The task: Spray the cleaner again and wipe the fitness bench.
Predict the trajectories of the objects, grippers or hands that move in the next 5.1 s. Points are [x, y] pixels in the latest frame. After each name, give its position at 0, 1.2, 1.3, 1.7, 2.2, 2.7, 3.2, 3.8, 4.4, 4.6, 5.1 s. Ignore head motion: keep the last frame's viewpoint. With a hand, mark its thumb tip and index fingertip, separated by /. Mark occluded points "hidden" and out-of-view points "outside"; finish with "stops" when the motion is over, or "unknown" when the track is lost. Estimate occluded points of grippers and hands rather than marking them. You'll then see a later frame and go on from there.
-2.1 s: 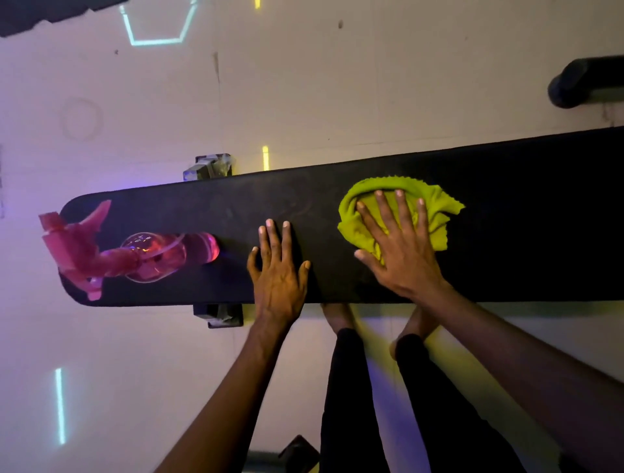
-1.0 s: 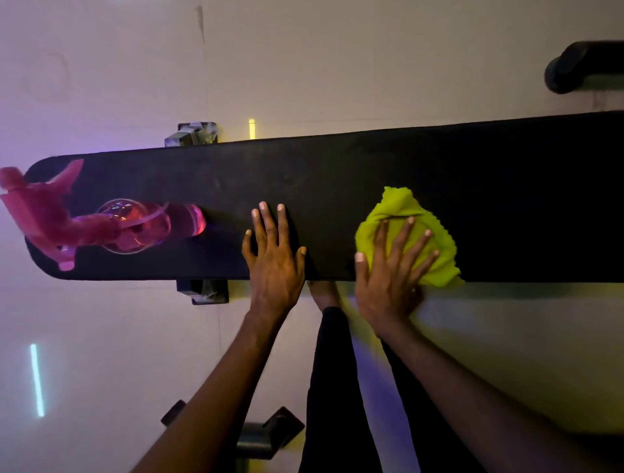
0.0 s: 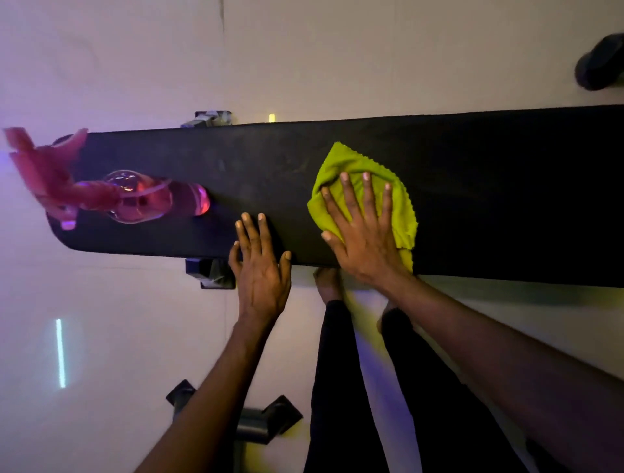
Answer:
yellow-green cleaning cloth: [363, 200] [303, 196] [302, 206] [353, 201] [355, 213] [335, 209] [347, 229] [348, 207] [357, 202] [355, 170] [352, 168]
left hand: [285, 250]/[258, 217] [250, 267]/[224, 236] [243, 269]/[225, 239] [261, 249]/[259, 229] [320, 219]/[311, 224] [280, 201]/[267, 181] [293, 251]/[283, 260] [279, 210]/[261, 193] [265, 205]/[260, 192] [245, 190]/[241, 181] [278, 96]/[274, 93]
right hand: [325, 229]/[331, 188] [254, 218]/[260, 179] [265, 251]/[254, 210] [323, 238]/[333, 197] [382, 226]/[396, 235] [399, 183]/[398, 190] [398, 231]/[404, 237] [420, 190]/[443, 170] [448, 169]/[450, 163] [459, 149]/[462, 141] [449, 182]/[453, 195]

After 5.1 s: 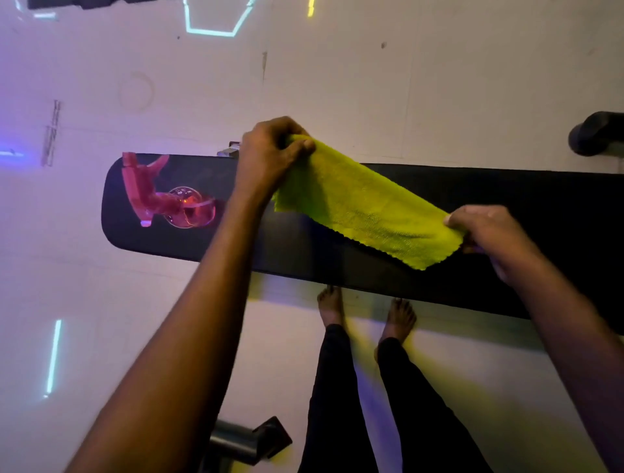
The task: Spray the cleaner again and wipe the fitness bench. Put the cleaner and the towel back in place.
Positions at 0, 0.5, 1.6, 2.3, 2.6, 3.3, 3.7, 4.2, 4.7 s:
yellow-green cleaning cloth: [363, 203] [366, 208] [419, 222] [420, 229] [389, 233] [279, 224] [258, 230] [264, 197] outside
pink spray bottle: [181, 207] [181, 207] [181, 207] [181, 207] [181, 207] [181, 207] [180, 191] [172, 169] hidden
left hand: [311, 144]/[307, 141] [339, 214]/[334, 215] [393, 228]/[386, 220] [385, 239]/[382, 217] [360, 243]/[359, 228] [206, 246]/[161, 233] [181, 182]/[148, 147] [159, 146]/[156, 101] unknown
right hand: [440, 221]/[443, 232] [390, 201]/[401, 193] [439, 200]/[444, 175] [436, 240]/[435, 215] [423, 239]/[422, 233] [276, 213]/[281, 208] [255, 214]/[259, 209] [269, 175]/[276, 170] unknown

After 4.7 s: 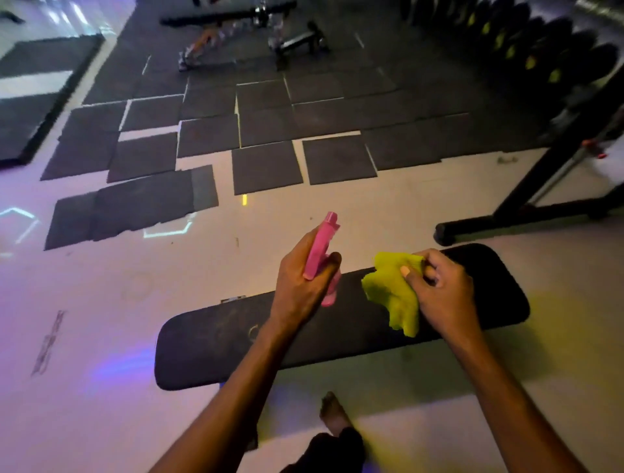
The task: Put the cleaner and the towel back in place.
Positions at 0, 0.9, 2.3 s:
yellow-green cleaning cloth: [395, 289] outside outside
pink spray bottle: [324, 265] outside outside
left hand: [338, 253]/[330, 219] outside outside
right hand: [403, 268]/[410, 270] outside unknown

